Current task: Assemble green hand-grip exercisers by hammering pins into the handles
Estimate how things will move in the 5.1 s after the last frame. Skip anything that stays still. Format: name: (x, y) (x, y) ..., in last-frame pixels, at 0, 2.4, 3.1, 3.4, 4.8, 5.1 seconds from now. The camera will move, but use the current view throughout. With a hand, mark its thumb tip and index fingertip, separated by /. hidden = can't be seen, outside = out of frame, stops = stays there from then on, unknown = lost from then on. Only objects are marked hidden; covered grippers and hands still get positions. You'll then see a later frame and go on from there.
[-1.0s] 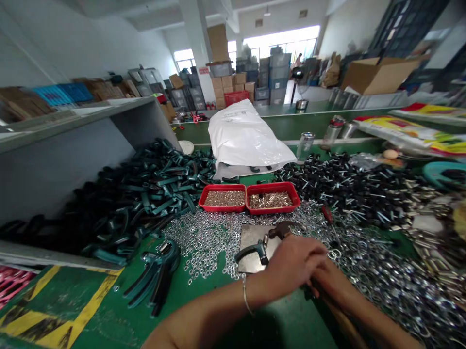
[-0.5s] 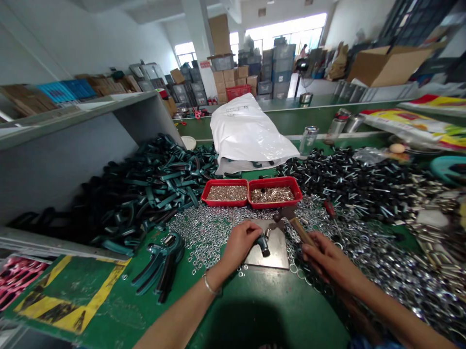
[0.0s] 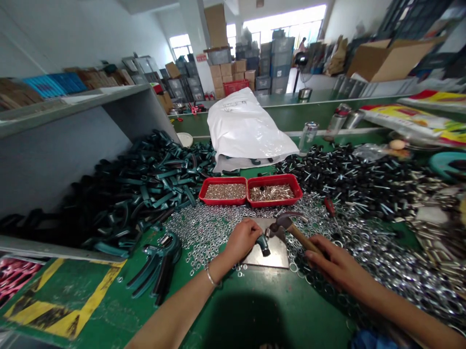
claw hammer with wooden handle: (307, 244) (337, 232) stops
green gripper handle with spring: (261, 241) (277, 233) (276, 242) (278, 241) (264, 248) (264, 248)
green hooked gripper handle: hidden (253, 148) (259, 245) (261, 245) (251, 238) (251, 238)
left hand: (261, 230)/(261, 234) (253, 149)/(253, 147) (265, 212)/(270, 222) (268, 212)/(271, 219) (262, 192)/(263, 194) unknown
right hand: (307, 251)/(308, 254) (293, 220)/(287, 220) (279, 218)/(281, 224) (279, 216)/(281, 223) (271, 191)/(273, 192) (269, 189)/(270, 190)

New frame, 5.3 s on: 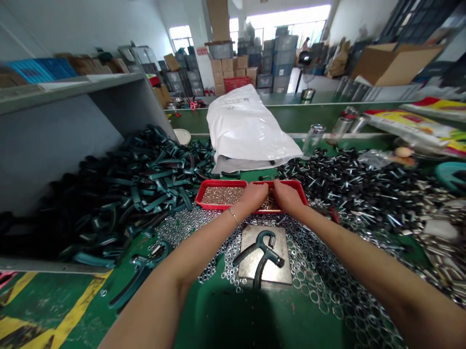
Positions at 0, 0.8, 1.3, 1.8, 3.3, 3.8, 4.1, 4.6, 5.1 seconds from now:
claw hammer with wooden handle: (345, 247) (345, 247) (345, 247) (335, 234) hidden hidden (328, 266) stops
green gripper handle with spring: (264, 259) (264, 260) (264, 260) (270, 259) (253, 254) stops
green hooked gripper handle: (251, 249) (261, 237) (263, 236) (265, 238) (271, 258) (271, 258) (271, 258) (271, 261) (269, 262)
left hand: (265, 191)/(264, 191) (262, 238)/(259, 242) (266, 241)/(262, 244) (273, 263)/(268, 252) (222, 192)/(224, 194) (213, 191)/(216, 190) (213, 199)/(213, 197) (246, 230)/(246, 228) (261, 226)/(261, 230)
right hand: (271, 189)/(274, 189) (277, 229)/(280, 236) (284, 233)/(283, 232) (332, 235)/(340, 235) (239, 197)/(241, 200) (230, 192)/(230, 194) (260, 229)/(261, 231) (263, 246)/(265, 248) (265, 246)/(264, 248)

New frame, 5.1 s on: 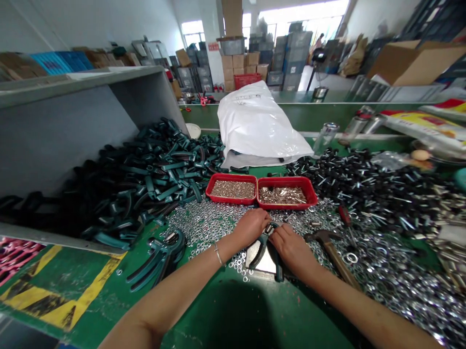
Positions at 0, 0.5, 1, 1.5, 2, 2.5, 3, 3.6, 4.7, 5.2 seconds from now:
claw hammer with wooden handle: (339, 262) (329, 262) (356, 258) (299, 236) (347, 275) (330, 255) (330, 255) (330, 255) (330, 255) (359, 283)
green gripper handle with spring: (261, 247) (263, 247) (264, 248) (262, 247) (262, 245) (262, 245) (262, 245) (260, 240) (268, 237) (267, 243)
red-handled screwdriver: (345, 217) (345, 217) (345, 217) (345, 217) (345, 217) (347, 212) (296, 214) (277, 224) (343, 222) (343, 222)
left hand: (270, 220)/(270, 224) (272, 222)/(271, 224) (275, 240)/(275, 229) (262, 228)/(263, 223) (236, 192)/(233, 187) (226, 184)/(227, 186) (227, 179)/(228, 182) (260, 269)/(266, 265) (269, 237)/(268, 238) (273, 236)/(267, 238)
right hand: (274, 240)/(272, 242) (304, 246)/(300, 236) (336, 256)/(334, 249) (291, 231)/(291, 242) (329, 243)/(330, 260) (347, 217)/(354, 221) (285, 216)/(285, 218) (268, 225)/(271, 228) (352, 245)/(348, 243) (340, 275)/(340, 269)

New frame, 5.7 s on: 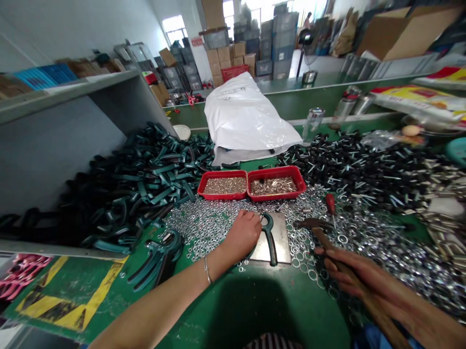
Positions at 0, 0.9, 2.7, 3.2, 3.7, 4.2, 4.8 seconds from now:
claw hammer with wooden handle: (341, 268) (279, 236) (333, 292) (307, 284) stops
green gripper handle with spring: (259, 234) (252, 230) (154, 259) stops
green hooked gripper handle: (271, 240) (270, 245) (170, 261) stops
green and black gripper handle: hidden hidden hidden (251, 242) (233, 220) (224, 217) (245, 229)
small steel spring: hidden hidden hidden hidden (378, 215) (271, 231) (265, 230)
left hand: (262, 228)/(259, 229) (253, 246)/(251, 245) (168, 212)/(168, 213) (244, 247)/(247, 241) (229, 223)/(236, 216) (229, 217)/(230, 214) (261, 226)/(261, 223)
right hand: (330, 252)/(322, 253) (287, 237)/(294, 249) (380, 279)/(369, 276) unknown

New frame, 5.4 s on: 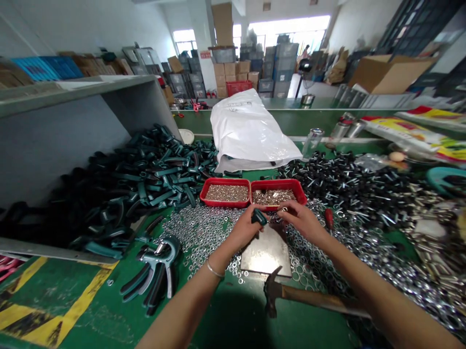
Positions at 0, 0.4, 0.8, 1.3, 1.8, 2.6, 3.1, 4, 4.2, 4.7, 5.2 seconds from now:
green and black gripper handle: (258, 218) (259, 220) (260, 221) (268, 250) (263, 232) (267, 225) (258, 223) (265, 230) stops
small steel spring: (281, 211) (279, 215) (279, 215) (275, 226) (259, 212) (260, 212) (251, 208) (261, 210) (258, 208) (260, 210) (264, 214)
right hand: (279, 213)/(278, 211) (276, 214)/(277, 212) (275, 213)/(277, 211) (281, 218)/(278, 223) (315, 224)/(312, 225) (273, 226)/(269, 219) (337, 204)/(330, 203) (280, 228)/(275, 227) (279, 227)/(276, 219) (275, 217)/(272, 221) (275, 219)/(276, 250)

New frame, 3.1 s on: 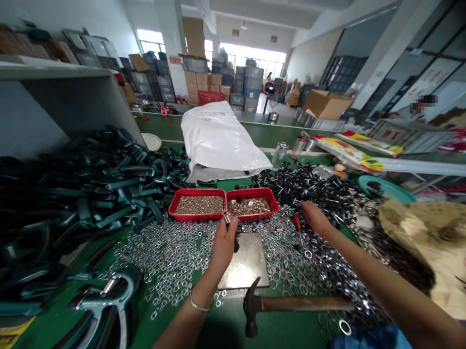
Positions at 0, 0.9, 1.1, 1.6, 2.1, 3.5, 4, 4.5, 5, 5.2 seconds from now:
claw hammer with wooden handle: (299, 303) (299, 303) (299, 303) (299, 303) (299, 303) (299, 303) (299, 303) (299, 303) (293, 299) (292, 292)
green and black gripper handle: (235, 236) (243, 242) (240, 240) (241, 240) (243, 239) (246, 242) (247, 254) (247, 255) (238, 251) (238, 251)
small steel spring: (227, 219) (237, 221) (234, 219) (236, 221) (240, 225) (240, 229) (242, 239) (252, 243) stops
black-knobbed adjustment screw: hidden (255, 236) (255, 233) (251, 233) (252, 237) (251, 240) (253, 258) (251, 264) stops
left hand: (236, 218)/(237, 219) (245, 223)/(248, 224) (241, 220)/(245, 222) (241, 222)/(243, 220) (246, 227)/(248, 229) (245, 229)/(246, 231) (250, 240)/(249, 239) (260, 250)/(255, 249) (252, 206)/(248, 203) (244, 205)/(243, 205)
right hand: (303, 209)/(297, 208) (257, 238)/(252, 237) (256, 238)/(253, 230) (252, 228)/(249, 232) (252, 230)/(254, 262) (250, 245)/(255, 251) (257, 254)/(259, 272) (269, 278)/(267, 283) (287, 305)/(283, 299) (287, 294)/(286, 290)

